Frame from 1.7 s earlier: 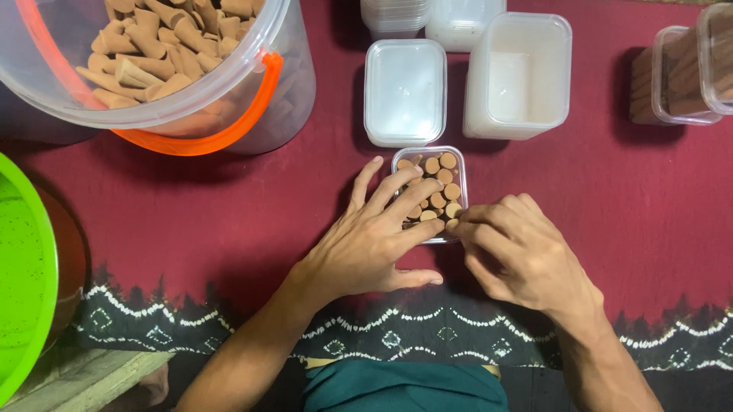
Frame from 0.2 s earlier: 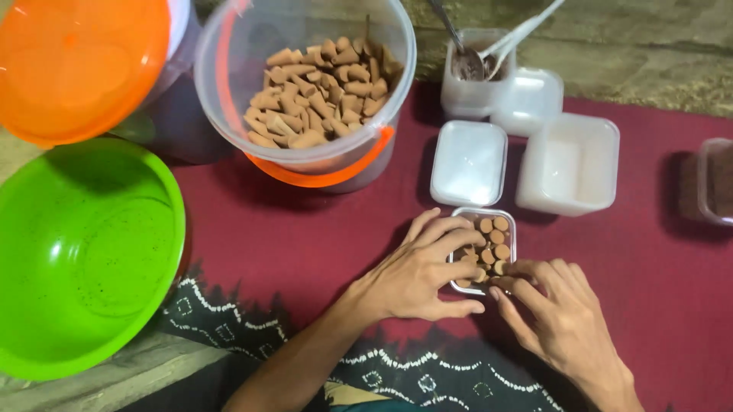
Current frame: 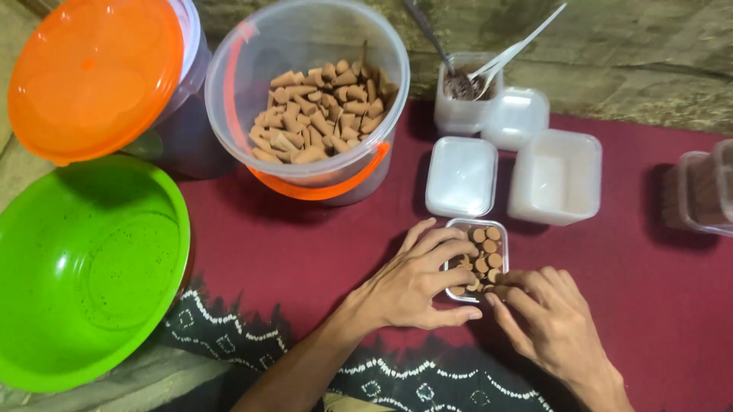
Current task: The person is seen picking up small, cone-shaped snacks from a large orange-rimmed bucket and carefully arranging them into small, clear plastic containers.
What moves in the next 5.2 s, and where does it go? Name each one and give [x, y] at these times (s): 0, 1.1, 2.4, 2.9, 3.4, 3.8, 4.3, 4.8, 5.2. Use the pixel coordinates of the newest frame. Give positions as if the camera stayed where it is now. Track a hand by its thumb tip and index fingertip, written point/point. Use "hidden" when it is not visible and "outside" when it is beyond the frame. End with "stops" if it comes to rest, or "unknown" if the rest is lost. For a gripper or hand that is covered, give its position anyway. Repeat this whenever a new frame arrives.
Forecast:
left hand: [476, 314]/[469, 285] [468, 300]/[473, 287] [468, 295]/[473, 285] [468, 298]/[466, 286] [486, 347]/[471, 268] [502, 346]/[478, 255] [503, 351]/[481, 246] [506, 367]/[485, 257] [501, 371]/[478, 260]
right hand: [489, 302]/[498, 295] [490, 300]/[500, 295] [494, 291]/[503, 290] [491, 294]/[499, 288] [488, 309]/[491, 257] [482, 298]/[486, 250] [483, 296]/[486, 248] [484, 315]/[488, 263] [486, 317]/[489, 261]

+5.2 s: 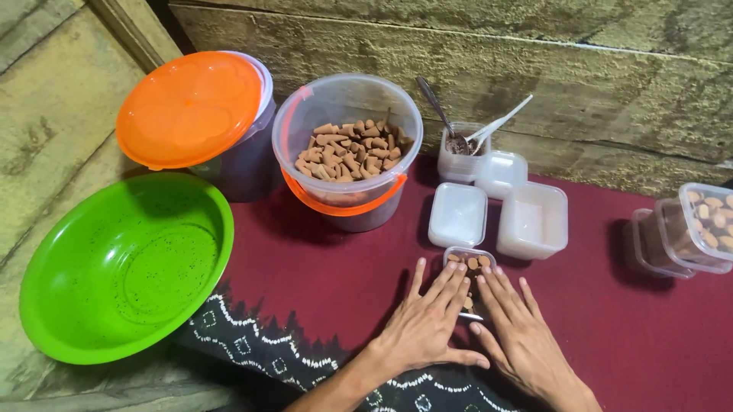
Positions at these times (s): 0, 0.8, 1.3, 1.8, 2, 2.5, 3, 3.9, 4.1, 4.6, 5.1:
left hand: [485, 367]/[468, 276] [482, 352]/[461, 260] [483, 353]/[469, 262] [485, 373]/[470, 278] [484, 377]/[469, 285] [474, 355]/[460, 265] [480, 336]/[460, 263] [473, 324]/[467, 277] [469, 323]/[463, 278] [457, 249]/[437, 214] [445, 235]/[442, 212]
right hand: [474, 328]/[477, 276] [464, 306]/[468, 261] [464, 317]/[474, 264] [468, 333]/[478, 277] [466, 337]/[475, 281] [470, 320]/[478, 266] [467, 316]/[490, 263] [459, 329]/[476, 275] [466, 316]/[487, 267] [472, 261]/[495, 227] [481, 250]/[492, 223]

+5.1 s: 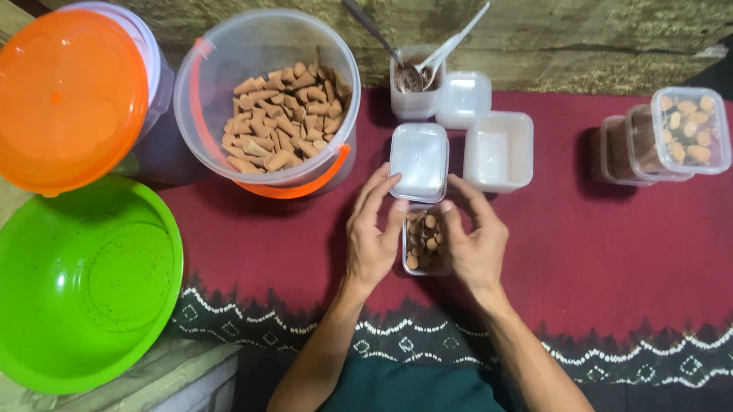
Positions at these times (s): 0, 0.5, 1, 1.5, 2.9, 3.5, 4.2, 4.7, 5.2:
clear plastic container filled with cone snacks: [427, 240] [427, 240] [431, 240] [429, 240] [435, 244] [549, 230] [584, 154] [584, 148] [580, 147]
clear plastic lid: [418, 162] [435, 224] [431, 239] [428, 239] [431, 243] [543, 229] [579, 153] [582, 146] [581, 145]
left hand: [403, 200]/[397, 174] [401, 209]/[417, 205] [394, 225]/[413, 215] [412, 202]/[410, 195] [411, 256]/[408, 241] [519, 249]/[514, 224] [572, 210]/[543, 171] [574, 205]/[542, 164] [663, 192]/[631, 138]
right hand: [444, 205]/[452, 174] [455, 214]/[454, 209] [460, 234]/[451, 227] [443, 202]/[442, 205] [454, 270]/[451, 254] [564, 262]/[561, 249] [603, 199]/[597, 183] [595, 198]/[594, 181] [628, 187]/[686, 151]

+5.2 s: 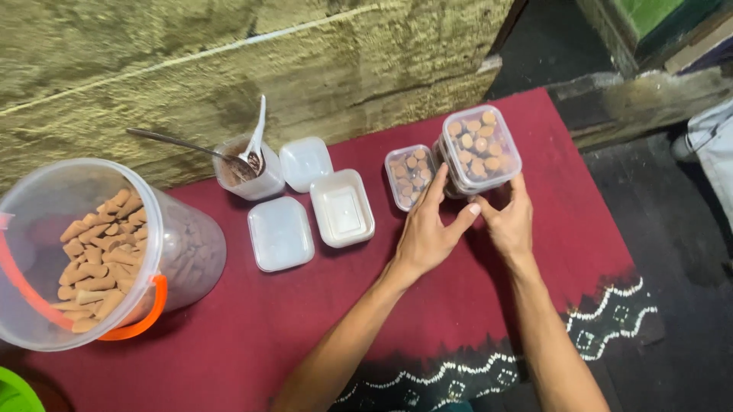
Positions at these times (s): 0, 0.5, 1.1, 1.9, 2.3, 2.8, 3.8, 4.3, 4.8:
clear plastic container filled with cone snacks: [412, 179] [412, 179] [412, 179] [412, 179] [412, 179] [412, 179] [419, 196] [416, 195] [413, 194]
clear plastic lid: [412, 176] [412, 176] [412, 176] [412, 176] [412, 176] [412, 176] [419, 194] [416, 192] [413, 192]
left hand: [475, 210]/[443, 164] [479, 217]/[442, 167] [494, 215]/[450, 160] [515, 232]/[457, 170] [513, 232]/[459, 167] [449, 231]/[418, 191] [421, 224]/[391, 190] [438, 225]/[398, 181] [423, 226]/[394, 182]
right hand: [469, 200]/[499, 156] [462, 199]/[488, 160] [469, 206]/[499, 160] [477, 209]/[500, 155] [489, 208]/[513, 145] [486, 210]/[519, 164] [470, 209]/[491, 158] [477, 201]/[480, 178] [484, 198]/[480, 178]

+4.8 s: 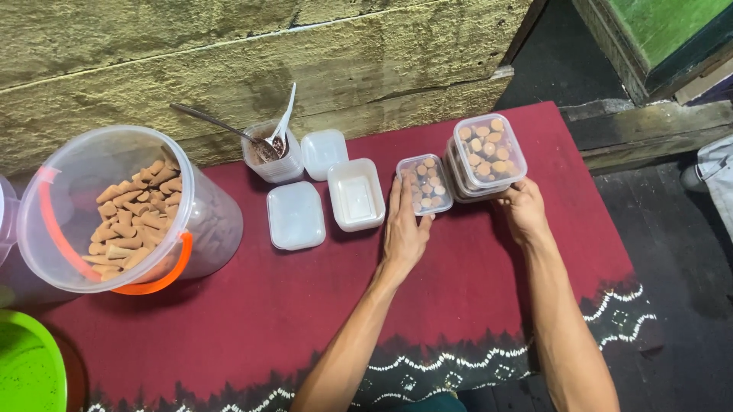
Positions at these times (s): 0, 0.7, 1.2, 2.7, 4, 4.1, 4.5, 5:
stack of lidded snack containers: [486, 158] [489, 168] stops
empty clear plastic container: [356, 193] [356, 193] [356, 193] [322, 268] [326, 302] [324, 306] [323, 305] [331, 300]
left hand: [431, 218]/[406, 174] [429, 225]/[410, 181] [385, 271]/[383, 252] [302, 310]/[295, 292] [299, 331]/[299, 321] [301, 329]/[294, 302] [297, 319]/[293, 303] [306, 317]/[300, 301]
right hand: [491, 195]/[488, 176] [495, 201]/[491, 180] [485, 244]/[493, 220] [353, 297]/[352, 277] [362, 318]/[350, 311] [357, 321]/[350, 307] [340, 303]/[344, 292] [351, 297]/[351, 282]

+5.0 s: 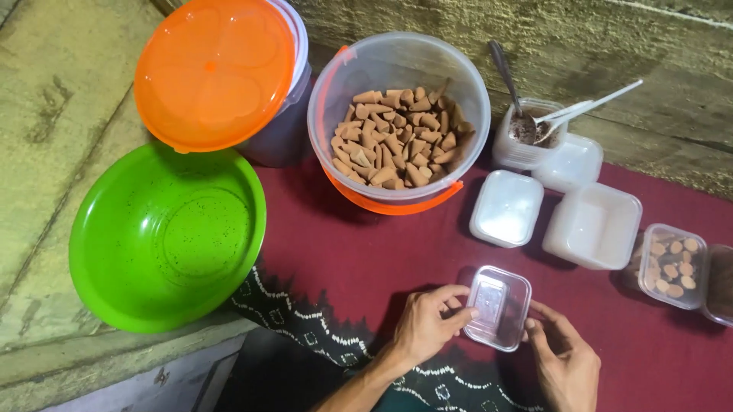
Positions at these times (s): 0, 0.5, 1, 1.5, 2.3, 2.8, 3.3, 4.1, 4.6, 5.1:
left hand: [478, 314]/[471, 291] [426, 262]/[427, 244] [380, 134]/[391, 128] [376, 149]/[397, 139] [367, 156]/[390, 154] [375, 154]/[389, 151] [369, 99]/[365, 84] [372, 120]/[381, 113] [376, 156]/[378, 151] [386, 139]/[395, 142]
right hand: [530, 322]/[529, 304] [543, 278]/[547, 260] [439, 177]/[446, 174] [426, 176]/[434, 172] [429, 179]/[427, 151] [426, 166]/[426, 139] [409, 156]/[419, 141] [423, 140]/[435, 141] [430, 134]/[431, 130] [446, 133]/[442, 121]

